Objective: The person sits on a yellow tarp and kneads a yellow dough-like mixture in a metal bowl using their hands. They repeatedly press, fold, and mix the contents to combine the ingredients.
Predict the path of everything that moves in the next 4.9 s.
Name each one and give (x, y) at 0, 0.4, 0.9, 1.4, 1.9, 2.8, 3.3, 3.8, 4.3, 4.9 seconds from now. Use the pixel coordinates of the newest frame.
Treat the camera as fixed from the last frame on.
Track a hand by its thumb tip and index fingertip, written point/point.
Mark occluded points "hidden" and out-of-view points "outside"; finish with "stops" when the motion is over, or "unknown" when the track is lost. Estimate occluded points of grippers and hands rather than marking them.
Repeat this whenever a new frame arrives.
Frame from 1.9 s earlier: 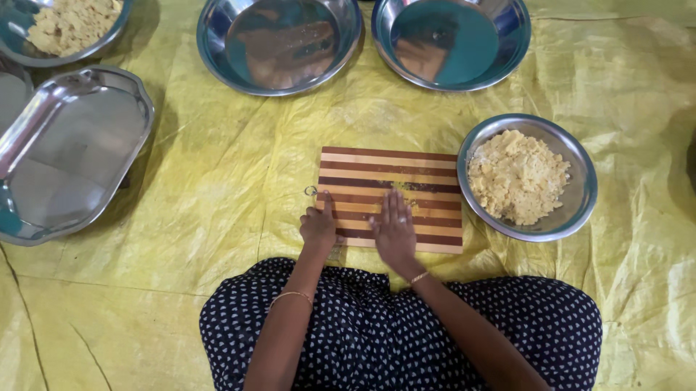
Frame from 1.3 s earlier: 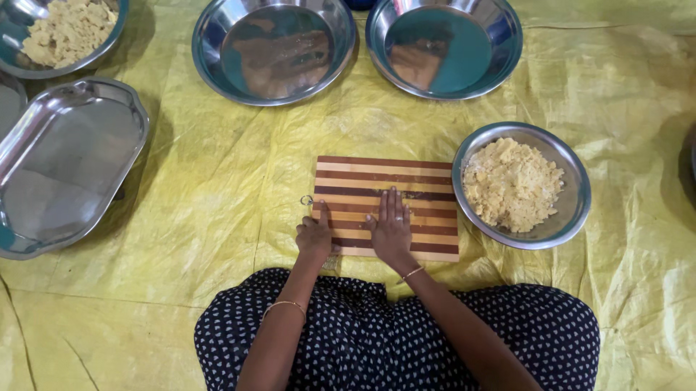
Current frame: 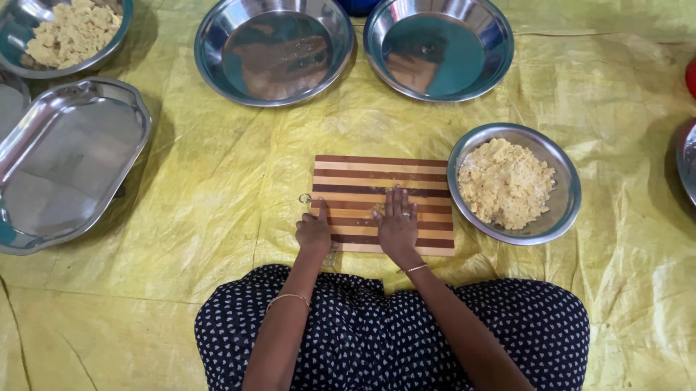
right hand: (375, 210)/(391, 186) (374, 213)/(395, 191) (381, 206)/(396, 185) (374, 209)/(386, 186) (386, 220)/(405, 199) (371, 231)/(396, 208) (414, 203)/(429, 182) (381, 212)/(426, 189) (389, 205)/(433, 182) (421, 205)/(433, 181)

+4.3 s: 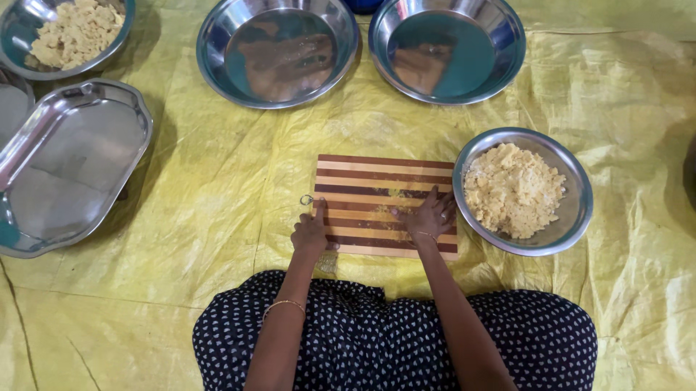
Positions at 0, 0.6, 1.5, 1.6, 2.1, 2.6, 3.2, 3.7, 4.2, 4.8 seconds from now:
striped wooden cutting board: (385, 206) (385, 206) (385, 206) (385, 206) (385, 206) (385, 206) (372, 202) stops
right hand: (391, 211)/(437, 188) (424, 212)/(437, 187) (348, 234)/(357, 205) (348, 235)/(357, 206) (348, 235)/(357, 206) (344, 234)/(354, 205) (380, 199)/(400, 175) (376, 168)/(392, 147) (361, 222)/(386, 201) (355, 221)/(375, 197)

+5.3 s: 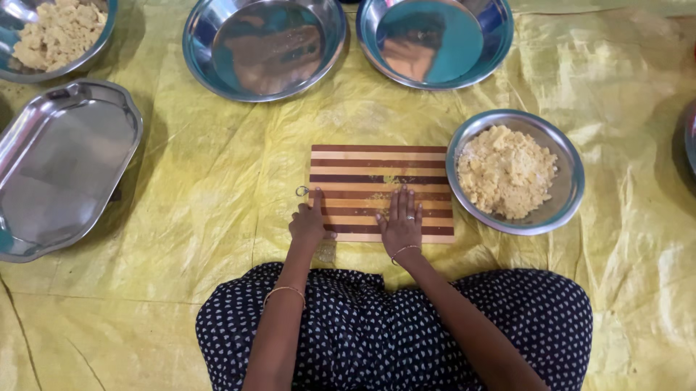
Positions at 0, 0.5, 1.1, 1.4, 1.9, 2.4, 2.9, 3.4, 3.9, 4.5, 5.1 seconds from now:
left hand: (336, 239)/(316, 189) (339, 237)/(318, 187) (338, 238)/(318, 188) (338, 237)/(317, 187) (338, 237)/(317, 188) (338, 237)/(318, 187) (339, 236)/(316, 188) (338, 238)/(314, 189) (341, 234)/(317, 186) (319, 206)/(302, 195) (311, 205)/(302, 199)
right hand: (378, 213)/(396, 189) (362, 213)/(368, 186) (375, 225)/(394, 201) (374, 223)/(397, 201) (375, 218)/(404, 199) (381, 215)/(410, 195) (375, 216)/(400, 197) (375, 210)/(399, 188) (419, 215)/(417, 199) (498, 211)/(491, 213) (509, 215)/(511, 215)

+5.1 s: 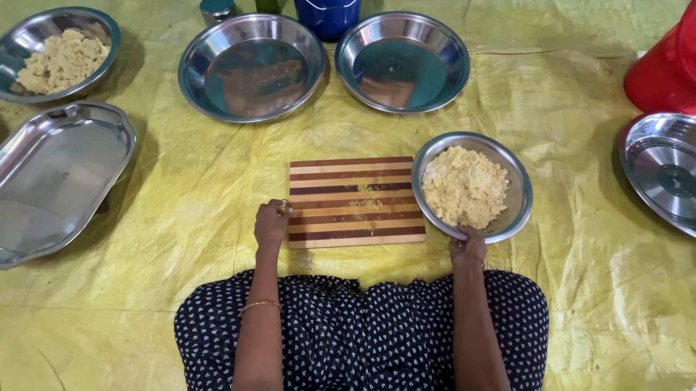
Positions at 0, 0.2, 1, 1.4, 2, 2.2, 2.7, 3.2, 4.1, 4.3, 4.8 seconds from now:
steel mixing bowl: (472, 187) (452, 183) (397, 213) stops
crumbly yellow dough: (464, 187) (444, 183) (390, 213) stops
left hand: (290, 210)/(282, 205) (290, 209)/(283, 205) (294, 197)/(279, 186) (472, 295)/(454, 262) (487, 359)/(489, 332) (477, 367)/(480, 341) (333, 208)/(319, 200) (351, 204)/(343, 193) (349, 203)/(344, 198) stops
right hand: (465, 222)/(467, 222) (458, 225)/(458, 227) (441, 240)/(453, 235) (477, 185)/(488, 168) (538, 162)/(562, 146) (473, 184)/(480, 163) (442, 239)/(457, 227) (389, 174)/(395, 172) (374, 188)/(388, 190) (378, 183)/(388, 190) (372, 194)/(391, 184)

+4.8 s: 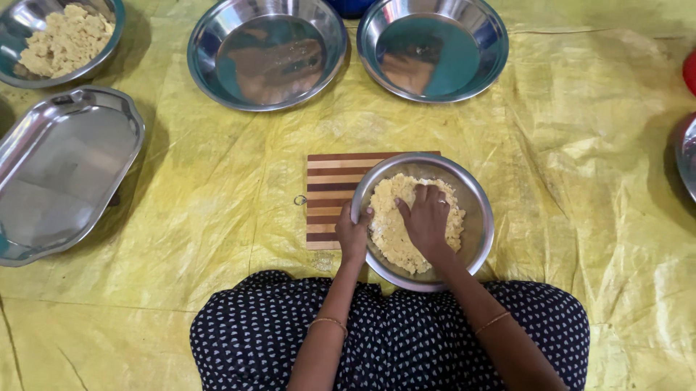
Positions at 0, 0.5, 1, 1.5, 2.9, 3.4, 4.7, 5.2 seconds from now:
right hand: (397, 200)/(419, 188) (373, 217)/(397, 177) (373, 210)/(396, 182) (386, 200)/(395, 192) (408, 258)/(371, 238) (390, 223)/(377, 192) (433, 261)/(440, 202) (430, 259)/(447, 204)

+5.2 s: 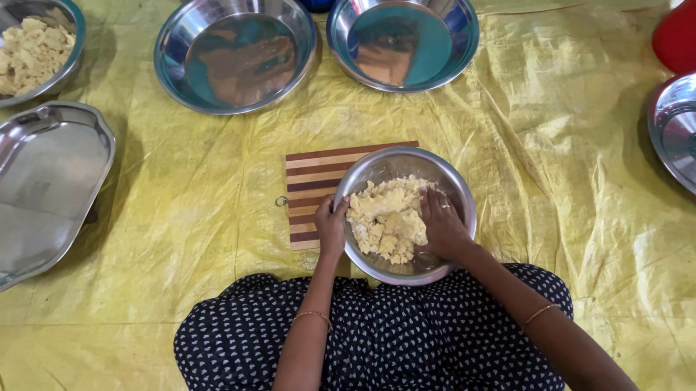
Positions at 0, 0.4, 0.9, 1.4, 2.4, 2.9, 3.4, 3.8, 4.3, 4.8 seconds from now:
left hand: (347, 198)/(349, 200) (345, 198)/(347, 200) (344, 198)/(346, 201) (344, 197)/(345, 200) (316, 195)/(322, 195) (318, 197)/(324, 197) stops
right hand: (413, 250)/(426, 194) (428, 223)/(430, 214) (429, 235)/(430, 221) (427, 218)/(429, 217) (438, 235)/(440, 233) (439, 226)/(441, 220) (440, 225)/(445, 228) (422, 241)/(423, 235) (421, 239)/(425, 237) (428, 233)/(427, 233)

